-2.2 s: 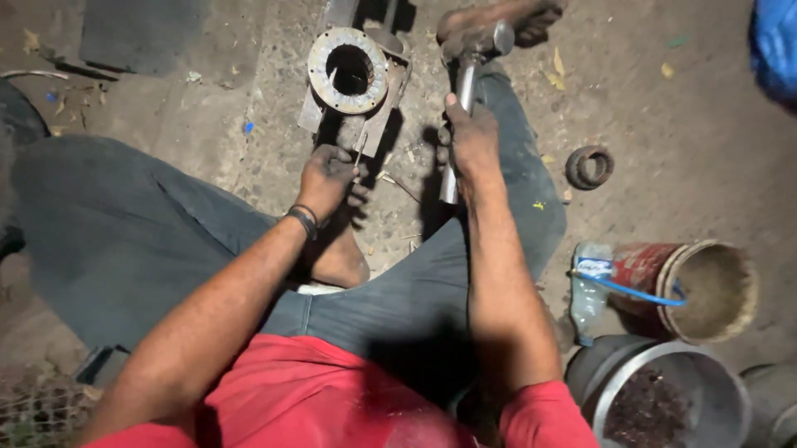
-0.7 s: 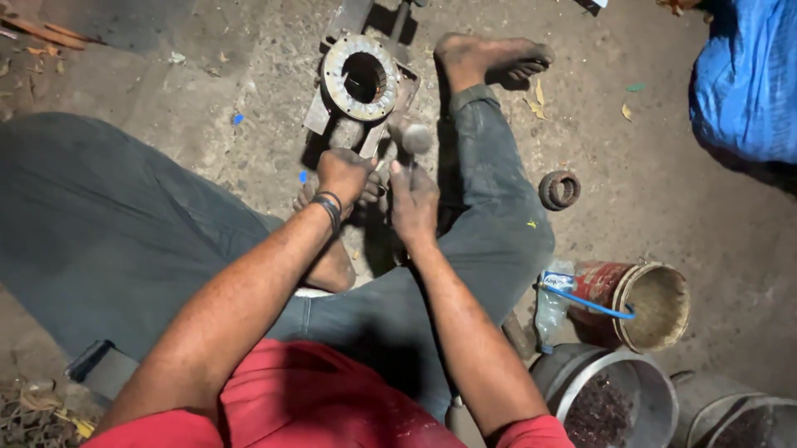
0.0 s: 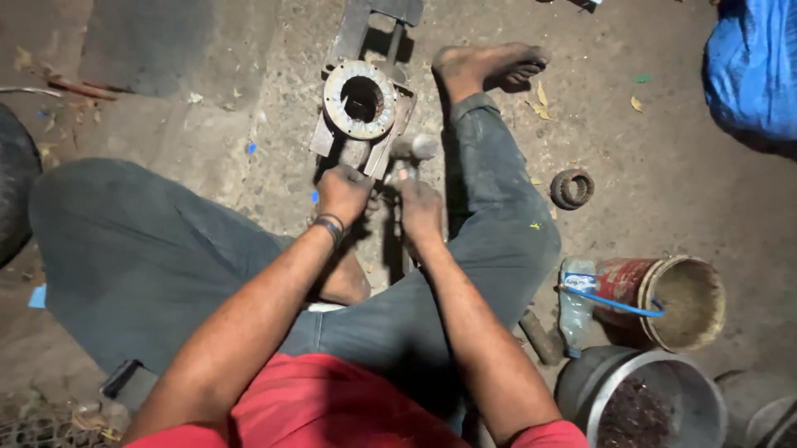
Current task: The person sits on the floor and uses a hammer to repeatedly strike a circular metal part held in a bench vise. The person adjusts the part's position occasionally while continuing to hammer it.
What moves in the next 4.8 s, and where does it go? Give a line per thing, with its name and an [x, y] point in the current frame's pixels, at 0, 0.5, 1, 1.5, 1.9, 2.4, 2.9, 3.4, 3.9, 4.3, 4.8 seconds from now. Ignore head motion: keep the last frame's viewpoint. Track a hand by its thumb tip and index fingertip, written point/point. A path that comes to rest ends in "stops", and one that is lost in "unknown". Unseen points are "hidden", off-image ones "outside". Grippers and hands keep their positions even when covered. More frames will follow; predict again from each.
steel hammer: [411, 172] [442, 164] [443, 161] [438, 157] [433, 158] [427, 159] [485, 120] [452, 110] [468, 119] [469, 118] [463, 113]
thin metal punch: [379, 185] [383, 153] [354, 113] [353, 49] [362, 63] [370, 68] hidden hidden hidden [357, 58] hidden
left hand: [374, 178]/[368, 184] [376, 157]/[375, 151] [363, 125]/[354, 122] [357, 56]/[348, 50] [366, 67]/[356, 63] [377, 78]/[369, 67] [384, 102]/[393, 77] [384, 106]/[389, 78] [365, 65]/[361, 62] [365, 62]/[358, 66] [381, 93]/[384, 75]
right hand: [402, 172]/[404, 190] [438, 157]/[423, 180] [437, 154]/[426, 178] [432, 148]/[420, 174] [427, 153]/[416, 177] [420, 155]/[408, 178] [460, 119]/[444, 152] [428, 123]/[419, 159] [467, 119]/[449, 146] [470, 118]/[449, 143] [458, 121]/[444, 149]

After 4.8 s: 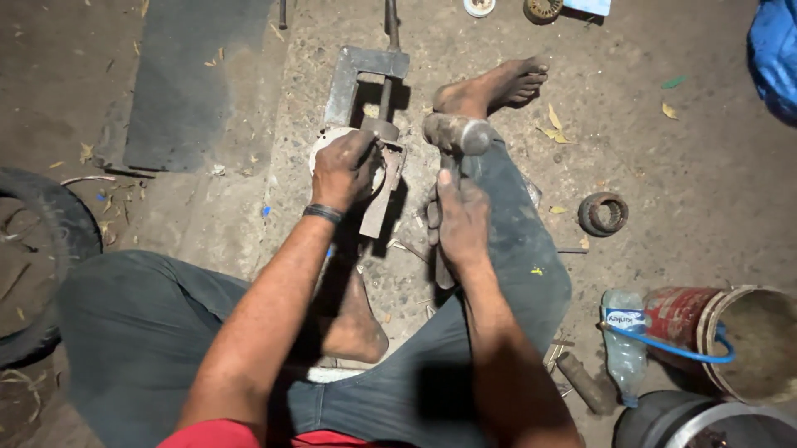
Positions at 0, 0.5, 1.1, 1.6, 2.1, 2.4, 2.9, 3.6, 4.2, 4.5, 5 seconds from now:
steel hammer: [451, 165] [423, 171] [443, 167] [413, 168] [430, 173] [457, 163] [444, 166] [407, 172] [411, 208] [442, 163] [460, 169]
thin metal punch: hidden hidden hidden hidden hidden [338, 127] [369, 141] hidden hidden [350, 133] [373, 150]
left hand: [372, 152]/[372, 135] [370, 138]/[362, 138] [367, 146]/[361, 133] [373, 161]/[377, 136] [377, 154]/[374, 140] [350, 133]/[347, 138] [369, 151]/[365, 141] [379, 167]/[378, 144] [375, 173]/[381, 154] [361, 141]/[359, 146] [370, 161]/[369, 145]
right hand: [446, 176]/[438, 203] [421, 181]/[418, 198] [435, 176]/[430, 204] [404, 179]/[414, 193] [422, 177]/[420, 190] [450, 166]/[438, 197] [436, 172]/[429, 199] [401, 193]/[406, 196] [402, 206]/[414, 222] [436, 175]/[424, 199] [453, 173]/[441, 199]

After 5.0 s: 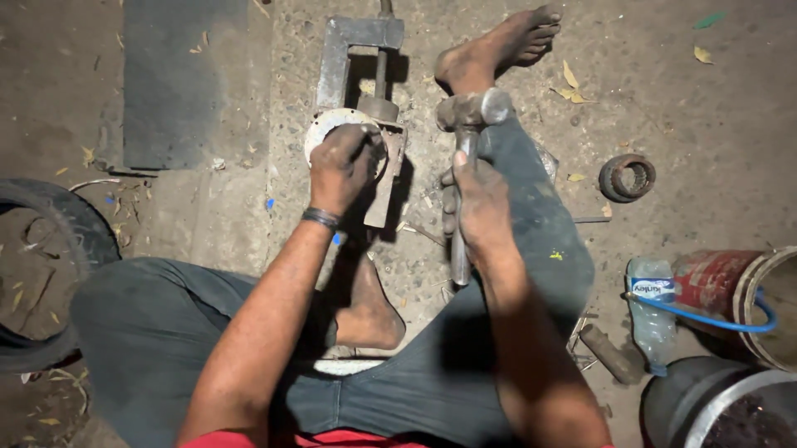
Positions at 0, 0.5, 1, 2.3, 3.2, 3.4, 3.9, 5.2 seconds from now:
steel hammer: [466, 147] [424, 170] [425, 172] [418, 180] [471, 157] [463, 157] [422, 178] [471, 161]
thin metal punch: [370, 132] [378, 139] [386, 146] hidden [363, 138] [363, 136] hidden hidden
left hand: [368, 144]/[365, 128] [382, 162]/[387, 134] [385, 160]/[385, 138] [379, 166]/[382, 138] [366, 146]/[365, 141] [365, 146]/[362, 141] [383, 167]/[387, 140] [360, 136]/[354, 125]
right hand: [459, 152]/[448, 181] [418, 193]/[432, 209] [414, 179]/[419, 198] [409, 192]/[419, 204] [464, 161]/[453, 190] [454, 168]/[445, 195] [415, 194]/[420, 196] [466, 154]/[461, 176]

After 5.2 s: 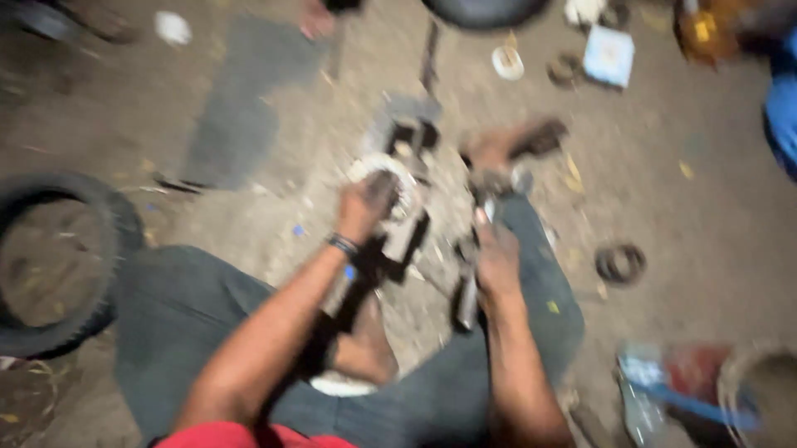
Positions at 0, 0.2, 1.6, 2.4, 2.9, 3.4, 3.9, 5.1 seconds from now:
steel hammer: [483, 218] [494, 215] [486, 225] [478, 216] [447, 218] [445, 222] [454, 222] [477, 220]
thin metal punch: hidden [358, 171] [414, 194] [390, 194] hidden hidden hidden [389, 201]
left hand: [392, 186]/[389, 177] [363, 180]/[359, 178] [404, 218]/[413, 196] [388, 204]/[385, 198] [408, 211]/[416, 187] [400, 220]/[414, 195] [404, 217]/[410, 193] [390, 207]/[383, 201]
right hand: [480, 211]/[473, 229] [486, 219]/[479, 240] [465, 236]/[449, 265] [469, 228]/[464, 245] [438, 229]/[437, 231] [436, 233]/[441, 235] [441, 227]/[449, 239] [462, 226]/[460, 245]

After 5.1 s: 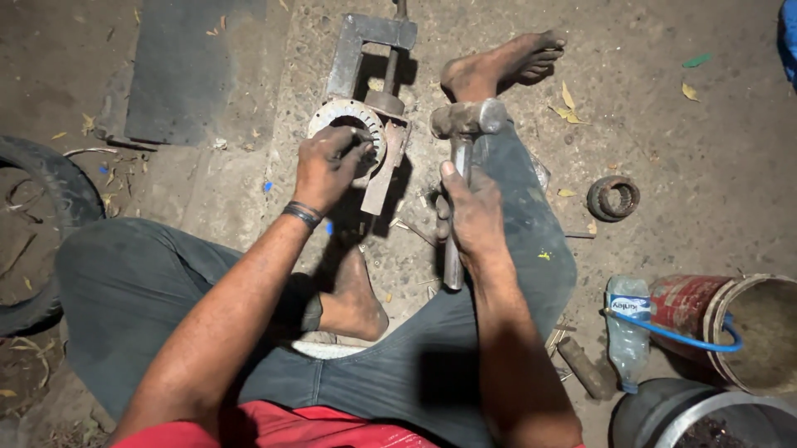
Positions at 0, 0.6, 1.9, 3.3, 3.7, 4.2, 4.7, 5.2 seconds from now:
steel hammer: [462, 157] [422, 173] [449, 194] [481, 156] [479, 156] [476, 156] [462, 171] [482, 212]
thin metal punch: [362, 142] hidden hidden hidden hidden [349, 153] hidden hidden
left hand: [364, 149]/[356, 142] [376, 158]/[376, 142] [370, 168]/[376, 147] [334, 132]/[315, 123] [330, 120]/[309, 101] [360, 157]/[365, 150] [374, 185]/[386, 157] [378, 181]/[388, 156]
right hand: [446, 165]/[445, 187] [408, 186]/[419, 199] [418, 209]/[420, 193] [466, 164]/[458, 189] [464, 164]/[455, 188] [461, 160]/[455, 188] [440, 192]/[441, 224] [436, 223]/[434, 242]

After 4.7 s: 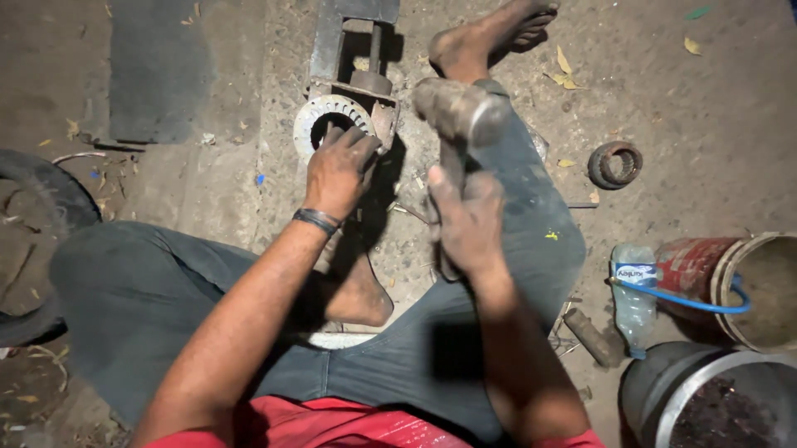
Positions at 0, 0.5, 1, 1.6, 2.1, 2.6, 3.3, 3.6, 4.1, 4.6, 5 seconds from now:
steel hammer: [453, 152] [476, 193] [449, 166] [462, 164] [468, 163] [465, 164] [418, 169] [467, 169] [461, 171] [465, 157] [449, 164]
thin metal punch: hidden hidden hidden hidden [318, 109] [349, 125] hidden hidden hidden hidden hidden
left hand: [366, 172]/[376, 142] [370, 167]/[377, 141] [357, 137]/[356, 111] [316, 118]/[311, 115] [315, 114]/[322, 112] [345, 130]/[344, 118] [365, 164]/[377, 137] [373, 161]/[383, 131] [370, 154]/[377, 129] [333, 147]/[332, 124] [328, 166]/[329, 162]
right hand: [432, 175]/[435, 208] [429, 209]/[429, 227] [440, 172]/[435, 191] [448, 170]/[446, 194] [449, 167]/[445, 190] [443, 170]/[446, 196] [403, 197]/[418, 210] [432, 195]/[443, 183] [423, 194]/[424, 205] [451, 164]/[446, 188] [434, 171]/[434, 193]

